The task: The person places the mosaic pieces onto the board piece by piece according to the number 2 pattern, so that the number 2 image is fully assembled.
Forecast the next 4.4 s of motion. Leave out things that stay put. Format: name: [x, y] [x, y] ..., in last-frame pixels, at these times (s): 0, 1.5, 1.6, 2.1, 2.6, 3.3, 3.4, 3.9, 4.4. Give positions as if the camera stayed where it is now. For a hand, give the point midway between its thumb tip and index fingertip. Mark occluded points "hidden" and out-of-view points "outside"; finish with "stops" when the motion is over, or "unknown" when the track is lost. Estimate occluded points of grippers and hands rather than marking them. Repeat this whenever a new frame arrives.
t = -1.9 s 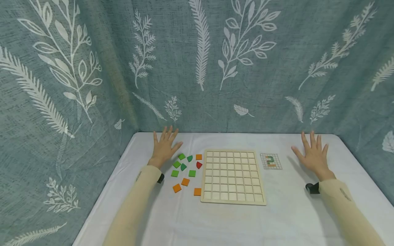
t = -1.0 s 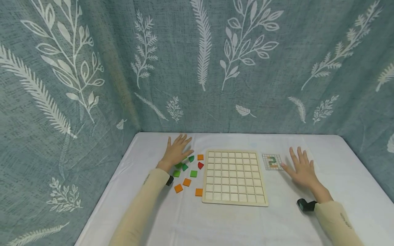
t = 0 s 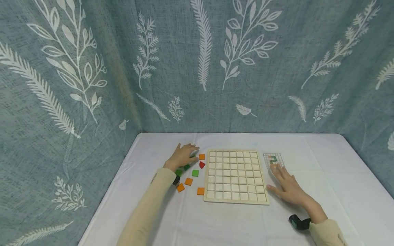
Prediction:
orange square tile: [202, 156] [203, 155] [203, 155] [209, 154] [214, 154] [220, 157] [221, 157] [224, 158] [226, 158]
left hand: [191, 153] [194, 155] [195, 154] [201, 154] [206, 154] [212, 156] [213, 156] [215, 158] [217, 158]

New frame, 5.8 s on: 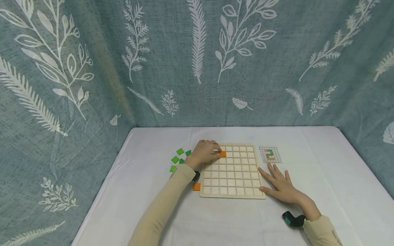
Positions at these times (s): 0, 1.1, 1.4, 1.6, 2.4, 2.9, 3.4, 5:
left hand: [213, 153] [212, 152] [209, 152] [206, 152] [196, 149] [189, 148] [182, 149] [174, 150]

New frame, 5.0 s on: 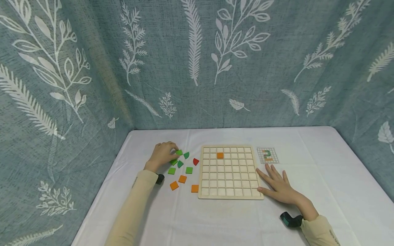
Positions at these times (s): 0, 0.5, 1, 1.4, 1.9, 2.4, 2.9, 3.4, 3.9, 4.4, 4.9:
light green square tile: [179, 152] [182, 151] [188, 150] [193, 151] [198, 151] [205, 152] [211, 152] [214, 154] [214, 153] [218, 153] [222, 154]
left hand: [172, 152] [175, 151] [181, 150] [185, 151] [191, 151] [198, 151] [204, 152] [207, 153] [207, 153] [210, 152] [215, 153]

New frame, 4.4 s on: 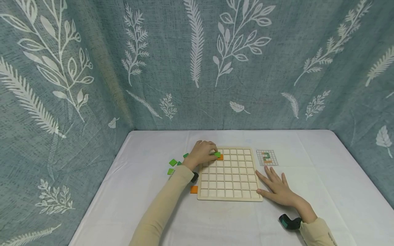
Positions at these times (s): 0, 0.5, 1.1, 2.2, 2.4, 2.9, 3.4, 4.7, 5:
light green square tile: [217, 154] [222, 156] [226, 156] stops
left hand: [210, 154] [214, 155] [218, 156] [217, 156] [216, 155] [211, 154] [203, 154] [185, 157] [182, 156]

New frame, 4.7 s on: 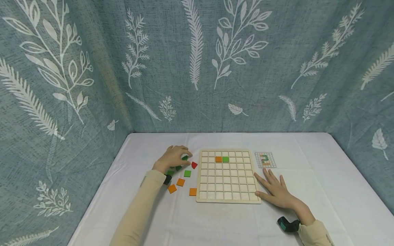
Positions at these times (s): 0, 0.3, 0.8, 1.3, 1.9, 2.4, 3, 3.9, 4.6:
dark green quarter-circle tile: [185, 158] [185, 158] [185, 159] [186, 158] [191, 157] [198, 156] [206, 156] [216, 156] [225, 158]
left hand: [184, 159] [181, 158] [179, 158] [179, 158] [184, 155] [191, 155] [198, 155] [209, 156] [217, 158]

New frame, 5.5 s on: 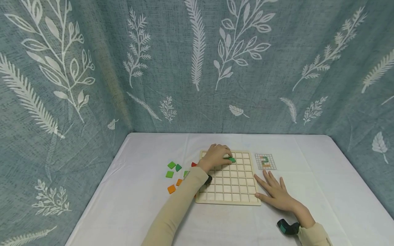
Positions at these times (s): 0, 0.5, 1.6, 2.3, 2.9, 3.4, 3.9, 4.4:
left hand: [224, 160] [225, 160] [224, 160] [223, 160] [223, 161] [221, 159] [216, 158] [210, 157]

